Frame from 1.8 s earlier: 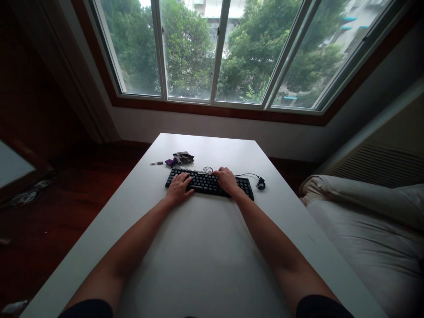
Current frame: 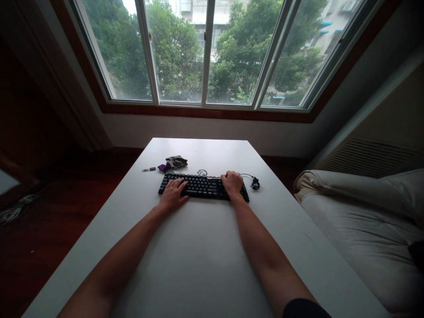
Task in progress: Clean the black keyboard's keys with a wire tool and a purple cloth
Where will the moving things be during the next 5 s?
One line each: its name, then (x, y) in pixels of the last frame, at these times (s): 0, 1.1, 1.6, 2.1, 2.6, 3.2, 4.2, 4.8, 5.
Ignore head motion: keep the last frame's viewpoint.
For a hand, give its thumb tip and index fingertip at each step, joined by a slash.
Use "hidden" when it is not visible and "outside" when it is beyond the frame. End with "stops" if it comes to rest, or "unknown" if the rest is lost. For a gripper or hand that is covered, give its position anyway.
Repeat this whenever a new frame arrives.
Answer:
thin metal wire tool: (217, 178) (216, 177) (224, 178) (223, 179) (239, 179) (230, 178) (241, 174) (249, 175) (250, 176)
right hand: (226, 175)/(227, 178) (222, 176)/(222, 177) (230, 179)/(229, 180) (229, 179)/(230, 180) (247, 179)/(247, 181) (236, 177)/(237, 179) (246, 179)/(246, 177) (257, 172)/(253, 175) unknown

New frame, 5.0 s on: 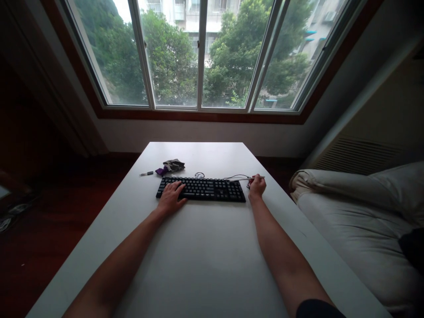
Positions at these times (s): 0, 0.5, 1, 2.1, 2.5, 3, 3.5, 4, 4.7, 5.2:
thin metal wire tool: (245, 177) (246, 179) (243, 178) (240, 177) (238, 178) (237, 178) (228, 179) (227, 179) (232, 179) (228, 179)

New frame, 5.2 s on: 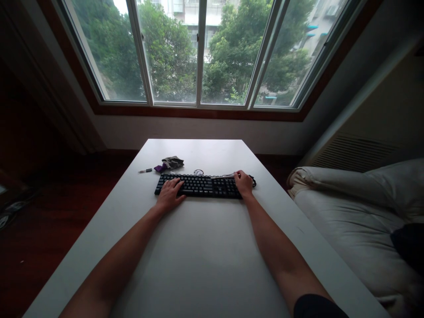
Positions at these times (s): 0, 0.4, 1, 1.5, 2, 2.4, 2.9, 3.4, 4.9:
thin metal wire tool: (227, 176) (230, 177) (226, 176) (230, 175) (231, 176) (237, 177) stops
right hand: (236, 173)/(235, 176) (238, 175)/(238, 179) (234, 174)/(234, 178) (240, 175)/(240, 174) (240, 176)/(239, 177) (248, 176)/(246, 176) (244, 176)/(243, 176) (247, 176)/(245, 175) (245, 175)/(245, 173)

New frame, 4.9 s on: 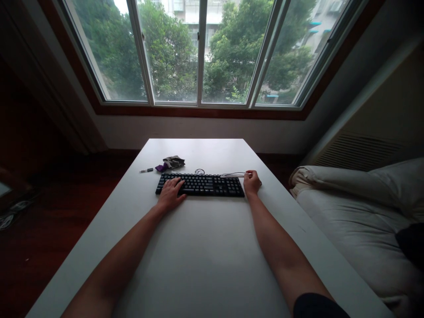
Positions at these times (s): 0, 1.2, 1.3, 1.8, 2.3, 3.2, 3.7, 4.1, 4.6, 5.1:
thin metal wire tool: (237, 176) (241, 176) (241, 175) (235, 174) (231, 175) (232, 175) (229, 175) (229, 176) (227, 176) (225, 175)
right hand: (247, 174)/(246, 173) (250, 173)/(250, 172) (249, 173)/(249, 172) (247, 173)/(245, 172) (244, 171)/(240, 171) (246, 169)/(239, 174) (239, 173)/(237, 174) (238, 174)/(237, 174) (235, 174)/(235, 175) (234, 175)/(233, 175)

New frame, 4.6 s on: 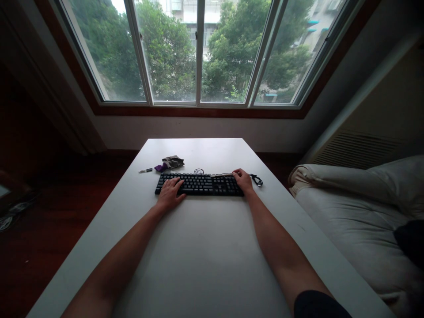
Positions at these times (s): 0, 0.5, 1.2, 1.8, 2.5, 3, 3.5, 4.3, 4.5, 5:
thin metal wire tool: (226, 175) (224, 174) (221, 175) (224, 174) (223, 175) (218, 175) (219, 174) (216, 175) stops
right hand: (234, 174)/(233, 174) (232, 174)/(232, 175) (230, 173)/(229, 175) (233, 172)/(233, 175) (232, 172)/(232, 173) (225, 174)/(226, 177) (227, 173)/(225, 171) (225, 174)/(222, 172) (222, 175)/(220, 174) (223, 176)/(218, 174)

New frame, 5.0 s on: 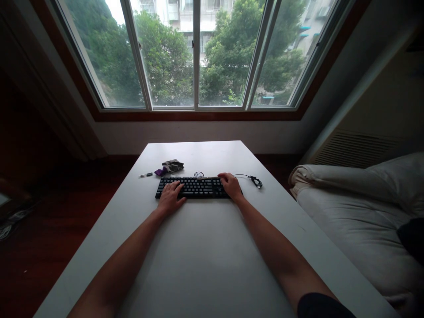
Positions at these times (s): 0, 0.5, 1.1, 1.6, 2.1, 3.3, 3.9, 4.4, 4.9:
thin metal wire tool: (213, 178) (211, 178) (212, 178) (211, 178) (209, 178) (209, 177) (190, 177) (172, 177) (190, 176)
left hand: (184, 197)/(184, 185) (184, 198)/(184, 185) (184, 198)/(184, 185) (184, 198)/(184, 185) (184, 197)/(183, 185) (167, 187)/(164, 180) (163, 186)/(159, 179) stops
right hand: (222, 179)/(218, 177) (221, 179)/(217, 177) (220, 179)/(217, 178) (217, 180)/(215, 179) (217, 180)/(213, 179) (216, 177)/(213, 177) (200, 177)/(196, 177) (179, 176)/(176, 176) (199, 176)/(195, 177)

